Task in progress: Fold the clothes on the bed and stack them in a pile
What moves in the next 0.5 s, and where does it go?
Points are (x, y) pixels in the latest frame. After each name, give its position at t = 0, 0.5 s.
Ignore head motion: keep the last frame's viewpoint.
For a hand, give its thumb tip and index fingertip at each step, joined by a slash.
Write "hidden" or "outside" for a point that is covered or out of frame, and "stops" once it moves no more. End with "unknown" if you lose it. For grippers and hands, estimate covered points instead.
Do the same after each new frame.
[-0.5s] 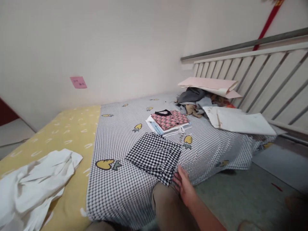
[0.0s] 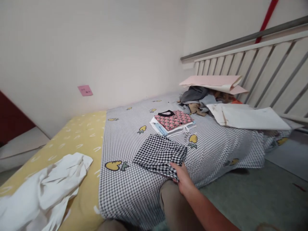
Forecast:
black-and-white checkered garment: (160, 156) (175, 162)
right hand: (171, 163)/(174, 158) (207, 169)/(197, 166)

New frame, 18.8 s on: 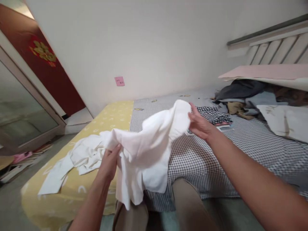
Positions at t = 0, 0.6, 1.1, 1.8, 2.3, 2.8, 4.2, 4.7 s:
white short-sleeved shirt: (147, 151) (142, 160) (149, 174) (142, 133) (154, 145) (159, 152) stops
left hand: (122, 144)/(121, 142) (114, 182)/(112, 185) (104, 187)/(113, 178) (73, 80)/(87, 83) (123, 156)/(126, 156) (126, 162)/(128, 163) (137, 134)/(134, 131) (137, 146)/(134, 141)
right hand: (185, 113)/(183, 108) (160, 167)/(161, 162) unknown

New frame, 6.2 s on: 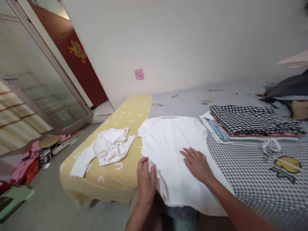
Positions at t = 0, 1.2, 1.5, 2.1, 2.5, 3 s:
white short-sleeved shirt: (178, 159) (179, 150) (182, 150) (181, 156) stops
left hand: (152, 167)/(152, 164) (157, 121)/(157, 126) (178, 134)/(177, 130) (164, 136)/(161, 131) (161, 145)/(159, 139) (161, 162)/(160, 154)

